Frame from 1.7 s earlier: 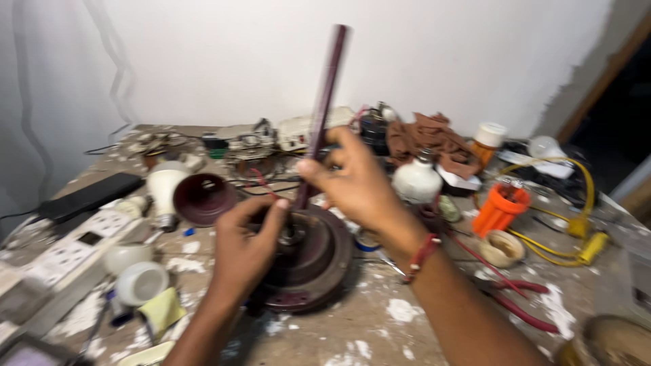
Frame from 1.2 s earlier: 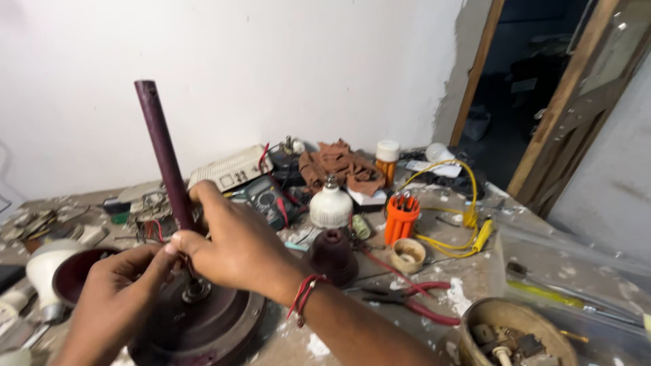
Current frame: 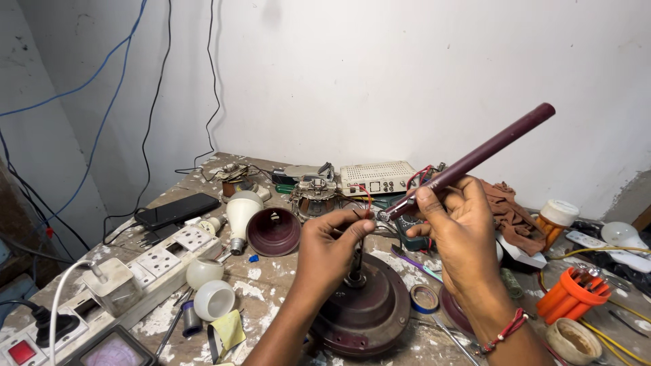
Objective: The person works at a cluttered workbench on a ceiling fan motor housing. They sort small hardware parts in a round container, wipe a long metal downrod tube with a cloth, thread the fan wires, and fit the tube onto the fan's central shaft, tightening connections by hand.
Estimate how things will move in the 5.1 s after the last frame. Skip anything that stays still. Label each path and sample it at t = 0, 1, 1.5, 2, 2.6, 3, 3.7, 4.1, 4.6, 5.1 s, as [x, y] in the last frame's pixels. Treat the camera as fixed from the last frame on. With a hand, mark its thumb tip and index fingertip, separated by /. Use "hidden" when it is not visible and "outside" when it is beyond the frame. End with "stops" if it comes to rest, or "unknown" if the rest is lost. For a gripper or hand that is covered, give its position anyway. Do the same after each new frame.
maroon metal downrod tube: [470, 161] [451, 186] [452, 186] [391, 216] [390, 213] [363, 211] [392, 225] [403, 238] [374, 255] [371, 262]
thin red, black and white fan wires: [368, 211] [395, 227] [362, 226] [348, 229] [349, 234] [354, 234] [365, 248] [366, 255] [369, 267] [367, 263]
left hand: [371, 224]/[371, 218] [386, 239]/[390, 239] [364, 221]/[364, 226] [351, 244]/[349, 232] [356, 255]/[355, 251] [355, 257]/[353, 253] [362, 262]/[364, 256] [362, 258]/[364, 255] [363, 267]/[353, 269] [364, 269]/[355, 266]
right hand: [423, 191]/[433, 181] [440, 188]/[432, 192] [438, 187]/[430, 194] [392, 239]/[392, 236] [360, 245]/[358, 232] [362, 246]/[359, 242] [375, 258]/[381, 253] [386, 274]/[389, 272] [376, 295]/[379, 295] [385, 302]/[390, 304]

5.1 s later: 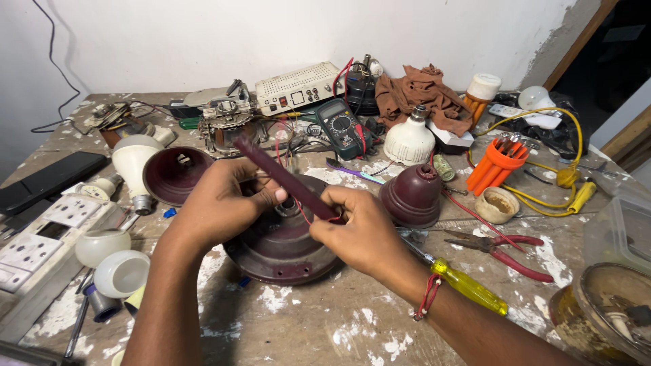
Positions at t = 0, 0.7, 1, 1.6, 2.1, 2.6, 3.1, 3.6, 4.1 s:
maroon metal downrod tube: [292, 184] [343, 170] [370, 152] [318, 140] [152, 175] [198, 206] [231, 196] [231, 202] [222, 204]
thin red, black and white fan wires: [287, 187] [287, 186] [283, 184] [251, 176] [219, 167] [252, 180] [267, 165] [265, 165] [259, 177]
left hand: [284, 194]/[274, 194] [297, 202]/[278, 197] [295, 203]/[271, 198] [247, 178]/[240, 183] [113, 116]/[152, 148] [244, 194]/[244, 163] [266, 168]/[265, 167] [265, 158]/[266, 170] [259, 161]/[257, 171]
right hand: [316, 224]/[322, 224] [346, 194]/[349, 196] [362, 175]/[366, 178] [338, 166]/[318, 163] [230, 184]/[226, 176] [261, 184]/[262, 172] [272, 177]/[276, 172] [277, 181]/[278, 170] [275, 213]/[275, 200]

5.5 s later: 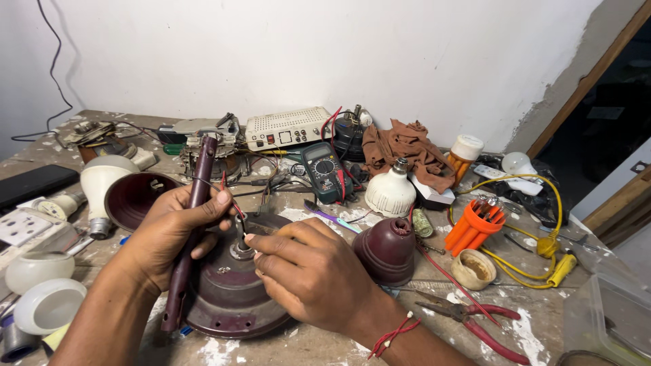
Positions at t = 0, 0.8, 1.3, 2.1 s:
maroon metal downrod tube: [190, 232] [182, 233] stops
thin red, black and white fan wires: [235, 206] [228, 216] [224, 218] [217, 221]
left hand: [226, 194]/[227, 207] [221, 196]/[222, 208] [221, 198]/[217, 209] [215, 199]/[210, 210]
right hand: [264, 276]/[261, 263] [237, 256]/[237, 236] [235, 267]/[230, 257] [228, 275]/[226, 269]

